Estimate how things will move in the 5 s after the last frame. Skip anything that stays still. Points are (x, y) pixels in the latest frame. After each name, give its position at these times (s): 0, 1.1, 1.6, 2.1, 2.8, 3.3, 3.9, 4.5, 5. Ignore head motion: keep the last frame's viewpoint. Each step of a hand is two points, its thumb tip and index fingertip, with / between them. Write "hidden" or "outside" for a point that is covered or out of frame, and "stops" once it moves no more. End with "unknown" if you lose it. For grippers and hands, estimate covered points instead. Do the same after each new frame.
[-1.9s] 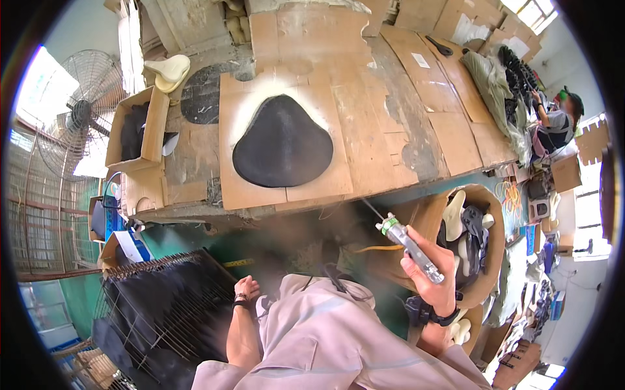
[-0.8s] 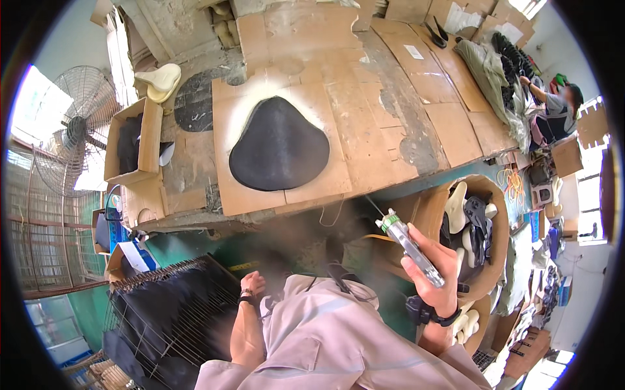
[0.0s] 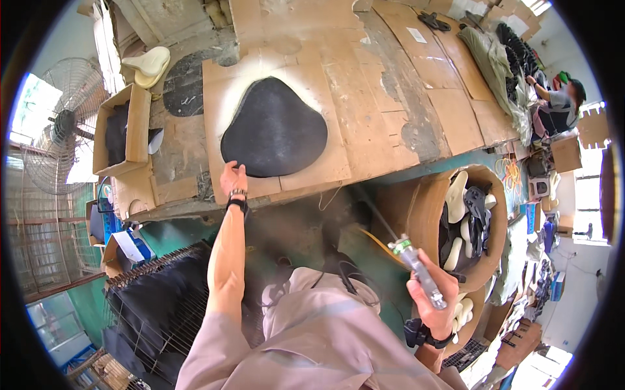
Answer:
metal spray gun: (418, 271) (381, 243) (336, 230) (307, 240) (326, 216) (269, 91) (265, 103) stops
black saddle cover: (273, 132) (107, 126) (88, 263) (122, 337) (129, 332) stops
thin air hose: hidden hidden hidden hidden hidden hidden (320, 195) (317, 217) (316, 226)
left hand: (242, 167)/(236, 163) (104, 147)/(103, 137) (81, 272)/(85, 276) (146, 375)/(144, 373) (196, 295)/(189, 285) (231, 296)/(222, 287) (280, 195)/(277, 175) (296, 173)/(294, 144) (303, 175)/(302, 143)
right hand: (412, 284)/(421, 254) (376, 264)/(373, 239) (327, 263)/(316, 242) (299, 271)/(280, 254) (324, 236)/(321, 204) (270, 120)/(278, 88) (350, 255)/(348, 253) (349, 223)/(349, 224) (348, 212)/(348, 213)

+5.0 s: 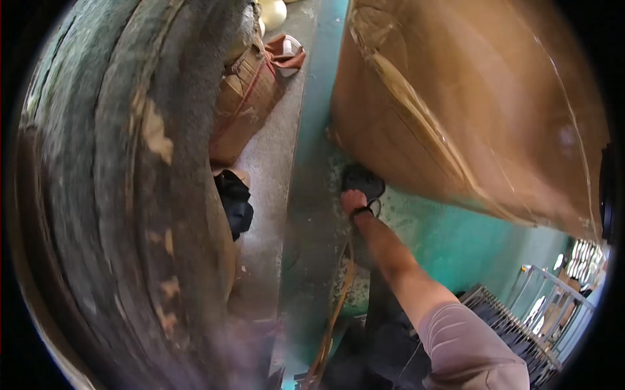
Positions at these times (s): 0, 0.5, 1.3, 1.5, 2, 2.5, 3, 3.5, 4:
metal spray gun: outside outside outside outside outside (95, 368) hidden hidden hidden
thin air hose: (342, 268) (304, 389) outside outside outside hidden hidden hidden hidden
right hand: (345, 201)/(346, 199) (370, 288)/(384, 285) outside outside outside (115, 383)/(104, 365) unknown

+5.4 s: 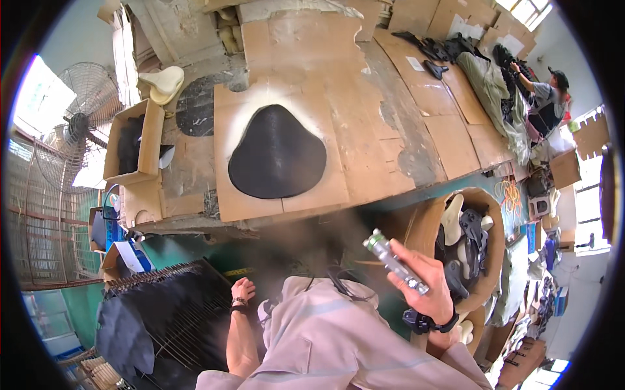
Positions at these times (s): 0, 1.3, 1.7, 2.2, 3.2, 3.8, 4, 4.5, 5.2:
metal spray gun: (394, 261) (383, 246) (382, 258) (416, 258) (422, 246) (359, 250) (336, 249) (267, 285) (277, 149)
black saddle cover: (277, 156) (277, 156) (277, 156) (277, 156) (283, 152) (166, 140) (142, 226) (105, 287) (200, 316)
left hand: (246, 280)/(246, 278) (255, 286)/(253, 288) (255, 284)/(256, 284) (249, 268)/(249, 264) (245, 162)/(243, 161) (126, 189)/(122, 152) (120, 254)/(109, 223) (105, 308)/(98, 296) (194, 343)/(179, 321)
right hand: (395, 276)/(396, 241) (387, 268)/(388, 230) (392, 281)/(387, 241) (412, 278)/(416, 246) (402, 270)/(410, 244) (368, 253)/(362, 230) (350, 248)/(339, 226) (289, 274)/(278, 259) (279, 188)/(282, 163)

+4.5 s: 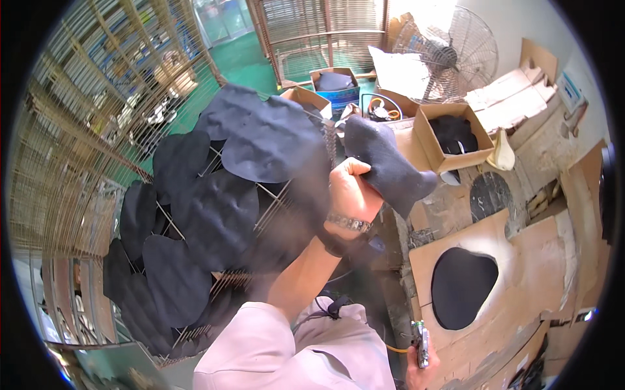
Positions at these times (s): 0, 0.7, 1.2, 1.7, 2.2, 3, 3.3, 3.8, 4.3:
metal spray gun: (421, 343) (473, 286) (466, 292) stops
black saddle cover: (388, 164) (405, 289) (386, 304) (417, 310) (338, 280) (361, 292) (380, 316) (399, 296) (370, 198)
wire grid rack shelf: (112, 107) (112, 107) (112, 107) (112, 107) (57, 120) (121, 216) (184, 247) (203, 204) (203, 204)
left hand: (363, 162)/(374, 151) (337, 277)/(354, 254) (327, 283)/(335, 272) (81, 145)/(77, 132) unknown
right hand: (415, 348)/(424, 335) (436, 292)/(455, 288) (401, 299)/(395, 289) (421, 285)/(414, 292) (400, 284)/(393, 280) (407, 289)/(404, 282) (409, 306)/(408, 300) (421, 297)/(417, 287) (411, 275)/(410, 263)

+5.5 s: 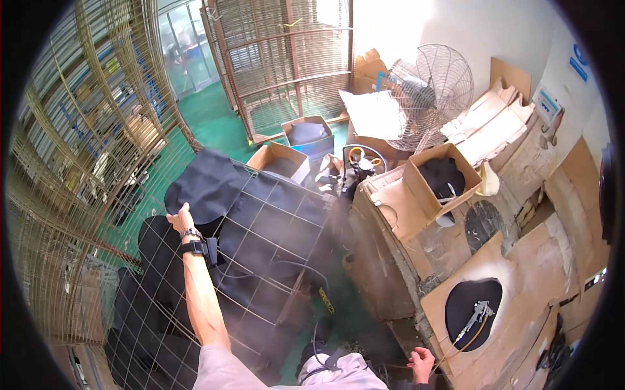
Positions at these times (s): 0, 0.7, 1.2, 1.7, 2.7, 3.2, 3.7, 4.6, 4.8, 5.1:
metal spray gun: (477, 317) (476, 311) (486, 317) (505, 385) outside outside outside outside (524, 383) (522, 387)
thin air hose: hidden (418, 377) outside hidden hidden hidden hidden hidden hidden hidden
left hand: (178, 205)/(164, 216) (338, 355)/(333, 342) outside/(293, 389) (312, 346)/(312, 342) (446, 329)/(453, 314) (447, 325)/(456, 313) (415, 326)/(420, 316) (347, 324)/(345, 320) (348, 325)/(346, 322) (333, 333)/(333, 330)
right hand: (413, 353)/(414, 349) (448, 330)/(458, 322) (467, 328)/(471, 328) (477, 387)/(488, 380) outside outside outside outside outside outside

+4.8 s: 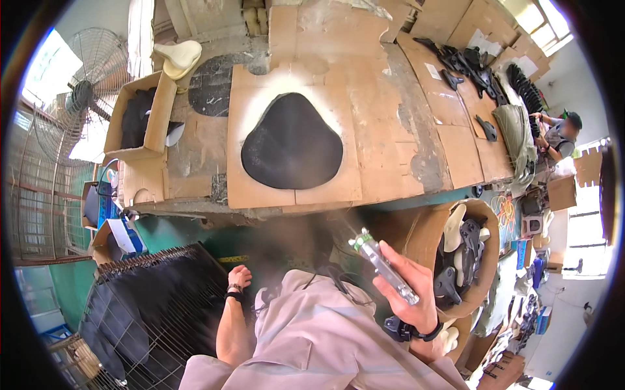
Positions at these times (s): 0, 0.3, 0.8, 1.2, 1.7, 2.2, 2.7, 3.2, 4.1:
metal spray gun: (385, 266) (400, 251) (412, 271) (405, 282) (398, 287) (409, 287) (419, 277) (415, 287) (339, 266)
black saddle cover: (291, 146) (291, 146) (291, 146) (291, 146) (291, 146) (291, 146) (291, 147) (289, 145) (87, 304)
left hand: (245, 268)/(244, 266) (251, 282)/(251, 278) (249, 271)/(248, 268) (251, 275)/(252, 272) (246, 246)/(245, 241) (257, 173)/(249, 166) (256, 175)/(247, 167) (250, 166)/(245, 162) (76, 329)/(56, 290)
right hand: (378, 281)/(385, 244) (393, 264)/(405, 230) (403, 284)/(416, 250) (403, 295)/(406, 261) (395, 297)/(403, 268) (401, 298)/(413, 265) (411, 288)/(423, 257) (407, 296)/(419, 266) (342, 279)/(330, 254)

